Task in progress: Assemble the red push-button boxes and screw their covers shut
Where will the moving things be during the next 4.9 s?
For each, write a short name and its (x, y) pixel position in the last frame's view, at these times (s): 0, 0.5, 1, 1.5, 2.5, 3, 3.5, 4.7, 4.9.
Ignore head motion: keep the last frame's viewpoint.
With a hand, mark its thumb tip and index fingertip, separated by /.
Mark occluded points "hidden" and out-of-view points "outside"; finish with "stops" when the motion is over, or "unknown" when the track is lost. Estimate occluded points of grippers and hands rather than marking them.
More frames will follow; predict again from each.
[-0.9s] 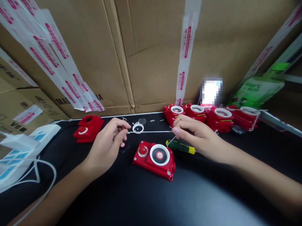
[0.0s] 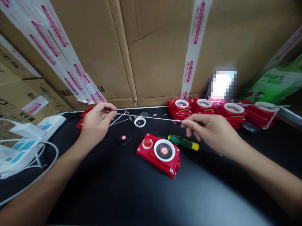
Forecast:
white string: (149, 117) (154, 119) (155, 115) (135, 128) (132, 129) (141, 141) (148, 148) (150, 159) (151, 160)
left hand: (119, 112)/(115, 109) (125, 119)/(120, 114) (124, 116)/(118, 112) (126, 116)/(120, 113) (126, 117)/(120, 113) (142, 139)/(135, 137) (149, 151)/(136, 146) (153, 159)/(139, 152) (153, 160)/(139, 153)
right hand: (180, 120)/(187, 133) (186, 116)/(189, 122) (187, 114)/(192, 120) (172, 116)/(171, 112) (140, 122)/(138, 123) (162, 130)/(167, 128) (158, 156)/(155, 156) (155, 162)/(156, 164) (155, 161)/(156, 163)

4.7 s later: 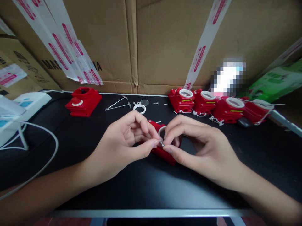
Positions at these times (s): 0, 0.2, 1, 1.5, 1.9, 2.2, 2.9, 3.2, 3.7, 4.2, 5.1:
white string: (157, 143) (159, 144) (159, 144) (158, 146) (159, 147) (161, 144) (162, 145) stops
small silver screw: (162, 144) (162, 144) (162, 143) (161, 145) (161, 145) (163, 146) (164, 150) (164, 151) (168, 151) (165, 153) (164, 152)
left hand: (160, 144)/(146, 135) (160, 145)/(146, 136) (160, 147)/(149, 138) (158, 145)/(151, 141) (154, 147)/(152, 149) (156, 145)/(149, 140) (162, 148)/(165, 144) (163, 150)/(165, 153) (164, 148)/(163, 153) (164, 152)/(162, 154) (162, 150)/(161, 152)
right hand: (162, 147)/(164, 149) (162, 146)/(164, 148) (164, 149)/(163, 149) (163, 149)/(163, 151) (163, 149)/(164, 151) (163, 151)/(165, 153) (163, 151)/(166, 153) (163, 154)/(167, 156) (164, 155)/(171, 156) (163, 158)/(168, 157) (163, 153)/(168, 156)

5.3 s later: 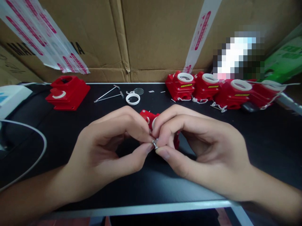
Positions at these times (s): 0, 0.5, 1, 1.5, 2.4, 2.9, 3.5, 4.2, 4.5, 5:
white string: (154, 141) (151, 136) (151, 138) (150, 138) (152, 138) (153, 141) (152, 140) (152, 143) (153, 145) (162, 133)
small silver screw: (156, 146) (159, 148) (158, 145) (162, 142) (159, 146) (158, 147) (159, 149) (159, 148) (159, 147) (162, 138)
left hand: (154, 145)/(150, 149) (155, 139)/(152, 145) (152, 141)/(144, 148) (154, 138)/(141, 148) (157, 141)/(154, 143) (158, 143)/(160, 143) (157, 142)/(161, 141) (152, 143)/(159, 145) (153, 142)/(158, 147) (157, 153)/(168, 138)
right hand: (154, 150)/(158, 153) (156, 152)/(164, 154) (155, 149)/(161, 149) (158, 148)/(167, 148) (156, 151)/(161, 150) (156, 153)/(162, 152) (156, 155)/(163, 154) (155, 152)/(162, 151) (159, 151)/(165, 153) (164, 138)/(166, 142)

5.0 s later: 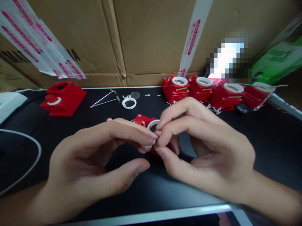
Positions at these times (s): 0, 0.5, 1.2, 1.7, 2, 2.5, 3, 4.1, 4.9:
white string: (155, 139) (152, 146) (150, 149) (150, 152) (150, 152) (148, 156) (147, 164) (146, 151) (126, 119)
small silver screw: (155, 144) (153, 149) (151, 152) (150, 153) (150, 154) (148, 158) (148, 165) (148, 152) (118, 110)
left hand: (150, 159)/(158, 145) (149, 155)/(155, 157) (140, 148)/(147, 156) (142, 150)/(145, 154) (141, 152)/(145, 157) (147, 154)/(147, 158) (145, 166)/(141, 167) (144, 153)/(142, 158) (122, 100)/(119, 111)
right hand: (157, 144)/(158, 148) (154, 143)/(156, 145) (154, 152)/(154, 159) (156, 154)/(152, 165) (155, 154)/(153, 164) (152, 160)/(154, 166) (150, 164)/(153, 160) (208, 85)/(212, 87) (174, 119)/(172, 122)

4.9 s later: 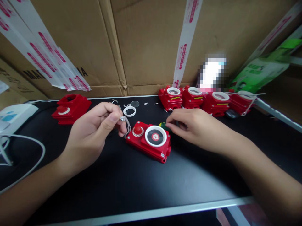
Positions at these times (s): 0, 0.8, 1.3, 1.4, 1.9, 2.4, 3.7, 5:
white string: (128, 126) (134, 129) (138, 131) (138, 132) (139, 134) (138, 137) (139, 149) (130, 141)
small silver screw: (122, 119) (129, 123) hidden hidden hidden hidden (142, 150) (126, 131)
green and yellow screwdriver: (166, 127) (166, 127) (166, 127) (166, 127) (184, 132) (186, 132) (185, 128) hidden
left hand: (125, 111)/(122, 119) (135, 119)/(128, 130) (137, 135)/(130, 134) (137, 137)/(128, 136) (135, 143)/(137, 140) (135, 140)/(140, 141) (143, 153)/(141, 137) (131, 134)/(118, 134)
right hand: (169, 125)/(167, 128) (167, 126)/(165, 128) (169, 123)/(168, 126) (172, 122)/(171, 125) (177, 137)/(177, 130) (178, 135)/(179, 131) (188, 126)/(183, 120) unknown

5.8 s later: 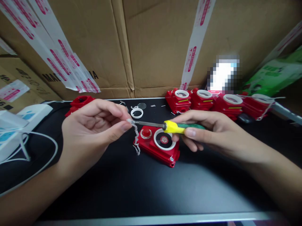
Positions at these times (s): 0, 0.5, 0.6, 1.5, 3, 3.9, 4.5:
red push-button box with white ring: (158, 144) (158, 144) (158, 144) (151, 139) (144, 129) (142, 131) (139, 120)
white string: (136, 138) (136, 140) (134, 137) (179, 160) (169, 159) (170, 158) (169, 150)
small silver screw: (133, 122) (131, 125) (132, 123) (197, 150) (166, 140) (161, 142) (159, 125)
green and yellow screwdriver: (174, 127) (173, 131) (174, 130) (230, 136) (198, 134) (187, 131) (187, 124)
left hand: (133, 123)/(121, 117) (136, 131)/(123, 117) (136, 135)/(127, 112) (145, 149)/(149, 126) (132, 138)/(136, 119) (142, 145)/(141, 123) (141, 132)/(135, 111)
right hand: (183, 133)/(171, 126) (177, 142)/(168, 131) (179, 140)/(170, 131) (238, 135)/(220, 134) (208, 135)/(192, 135) (192, 137)/(186, 127) (188, 128)/(190, 130)

